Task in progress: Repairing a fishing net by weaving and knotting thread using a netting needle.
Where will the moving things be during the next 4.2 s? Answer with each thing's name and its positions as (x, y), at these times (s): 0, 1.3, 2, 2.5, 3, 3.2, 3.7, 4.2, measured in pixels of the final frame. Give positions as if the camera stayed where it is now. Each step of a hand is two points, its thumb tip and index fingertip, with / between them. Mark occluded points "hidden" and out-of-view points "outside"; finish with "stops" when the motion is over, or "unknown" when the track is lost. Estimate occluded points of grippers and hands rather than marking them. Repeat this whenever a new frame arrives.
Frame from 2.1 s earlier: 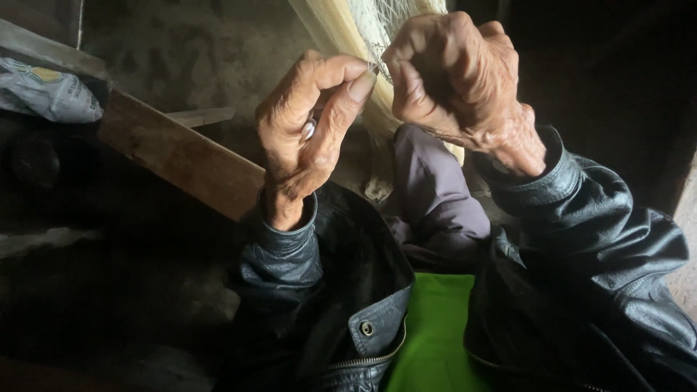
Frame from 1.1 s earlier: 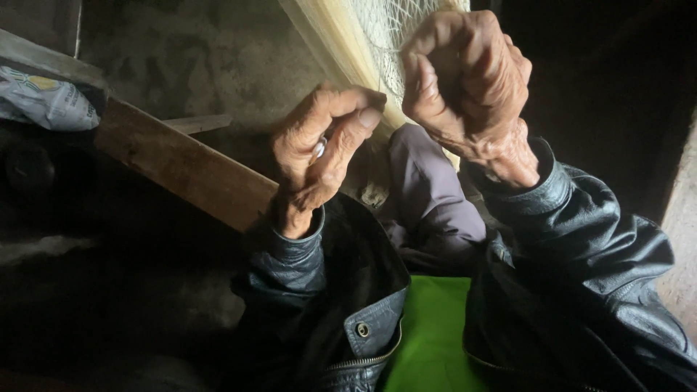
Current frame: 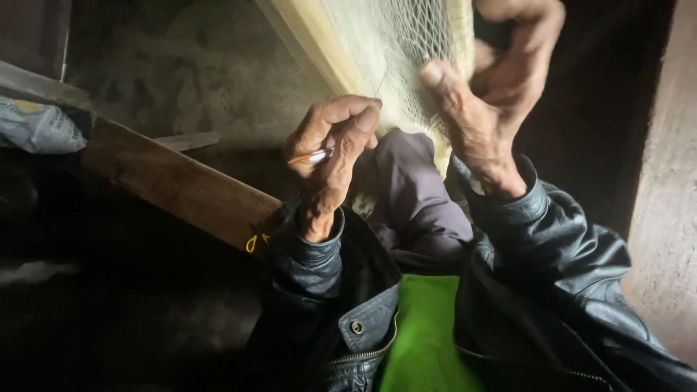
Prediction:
wooden netting needle wound with white thread: (318, 157) (353, 192) (367, 180) (365, 197) (407, 224) (408, 225) (375, 215) (364, 211)
cream-colored fishing net: (376, 49) outside (369, 25) (385, 49) (389, 42) (396, 46) (359, 61) (350, 65)
left hand: (371, 118)/(367, 112) (377, 165)/(416, 145) (397, 158)/(407, 163) (393, 175)/(421, 165) (466, 203)/(483, 195) (468, 199)/(484, 197) (424, 189)/(446, 188) (409, 179)/(433, 187)
right hand: (424, 57)/(485, 28) (489, 80)/(484, 70) (451, 96)/(453, 90) (454, 93)/(457, 90) (463, 79)/(520, 65) (480, 160)/(454, 100) (429, 98)/(403, 93) (387, 117)/(386, 110)

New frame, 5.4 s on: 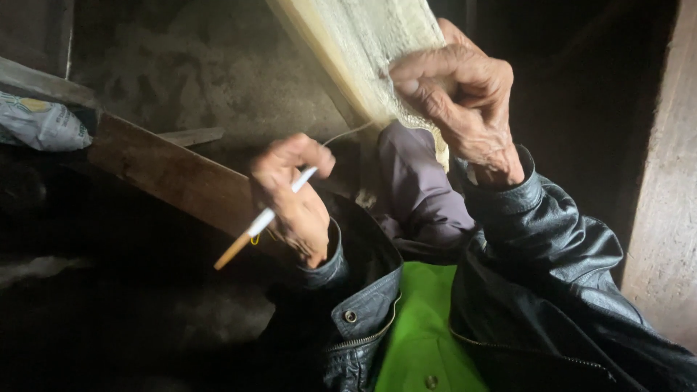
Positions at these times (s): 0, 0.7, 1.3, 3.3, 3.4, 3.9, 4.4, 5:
wooden netting needle wound with white thread: (267, 217) (300, 88) hidden (277, 133) (281, 122) (287, 134) (292, 138) (297, 127)
cream-colored fishing net: (368, 46) (365, 41) (359, 34) (346, 51) (345, 46) (353, 49) (356, 44) (359, 42)
left hand: (274, 185)/(300, 142) (355, 76)/(358, 82) (355, 72)/(367, 57) (312, 97)/(331, 85) (318, 95)/(331, 86) (337, 95)/(338, 89) (320, 204)/(341, 90) (326, 134)/(346, 93)
right hand: (411, 86)/(397, 78) (396, 77)/(385, 78) (390, 76)/(385, 77) (364, 109)/(364, 98) (363, 107)/(359, 98) (372, 99)/(375, 95) (362, 79)/(359, 66) (379, 89)/(376, 84)

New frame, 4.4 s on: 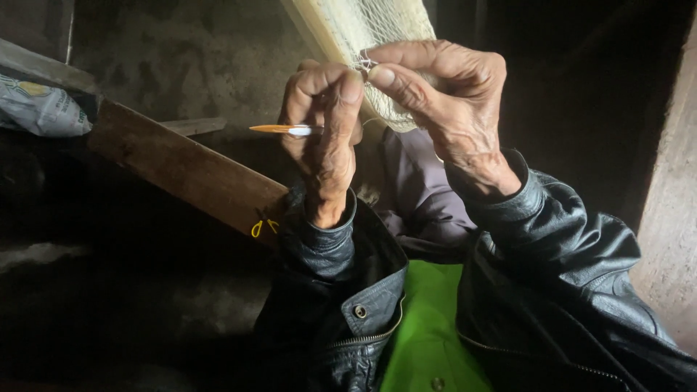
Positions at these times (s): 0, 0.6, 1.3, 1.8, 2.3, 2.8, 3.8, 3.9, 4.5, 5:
wooden netting needle wound with white thread: (301, 131) (306, 119) (310, 112) (321, 84) (345, 55) (359, 71) (379, 96) (379, 94) (375, 94) (384, 52)
cream-colored fishing net: (370, 35) (373, 33) (374, 42) (374, 50) (398, 82) (402, 94) (379, 47) (377, 48) (376, 43) (396, 61)
left hand: (327, 199)/(353, 83) (335, 127)/(358, 86) (274, 110)/(320, 86) (318, 93)/(319, 76) (398, 30)/(394, 41) outside (378, 117)/(381, 93) (383, 113)/(384, 87) (347, 147)/(371, 90) (374, 54)/(377, 41)
right hand: (375, 72)/(372, 59) (392, 83)/(389, 77) (383, 97)/(382, 92) (395, 83)/(394, 86) (413, 65)/(417, 55) (423, 59)/(423, 61) (430, 51)/(426, 49) (430, 51)/(427, 47) (429, 46)/(426, 46) (437, 43)/(432, 42)

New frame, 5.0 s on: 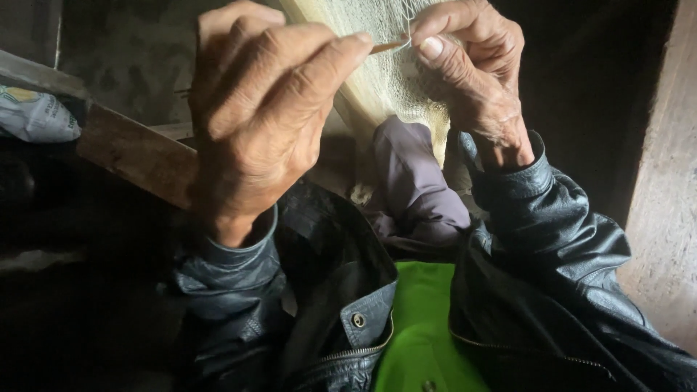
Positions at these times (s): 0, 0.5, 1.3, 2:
wooden netting needle wound with white thread: (368, 50) (271, 74) (227, 138) (187, 153)
cream-colored fishing net: (381, 60) (373, 49) (382, 45) (393, 47)
left hand: (358, 53)/(360, 39) (247, 69)/(230, 54) (202, 139)/(179, 137) (145, 193)/(136, 191)
right hand: (421, 42)/(417, 40) (419, 34)/(417, 33) (444, 8)/(435, 10) (457, 3)/(445, 3)

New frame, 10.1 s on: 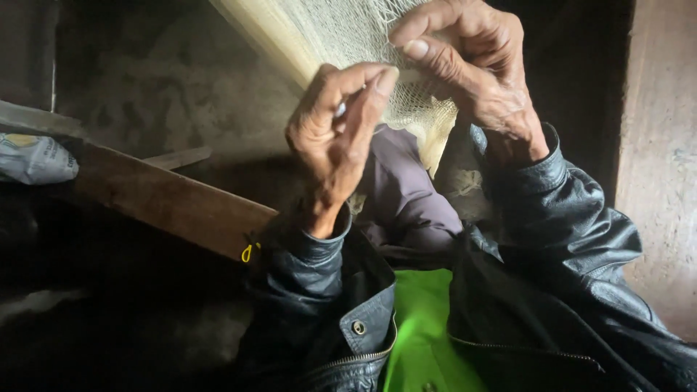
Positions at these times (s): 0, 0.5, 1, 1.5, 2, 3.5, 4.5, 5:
wooden netting needle wound with white thread: (340, 110) (346, 122) (411, 174) (424, 177) (439, 183) (424, 185) (351, 150) (355, 137)
cream-colored fishing net: (343, 38) (341, 42) (344, 56) (348, 50) (357, 49) (356, 55) (347, 36) (346, 37)
left hand: (337, 97)/(372, 88) (373, 166)/(376, 81) (458, 147)/(447, 128) (472, 164)/(469, 118) (471, 195)/(481, 130) (479, 161)/(466, 153) (397, 101)/(370, 74) (393, 85)/(389, 65)
right hand: (406, 43)/(403, 40) (409, 53)/(410, 46) (401, 64)/(407, 48) (410, 73)/(413, 57) (409, 54)/(433, 10) (418, 50)/(418, 31) (414, 50)/(408, 48) (424, 65)/(406, 43)

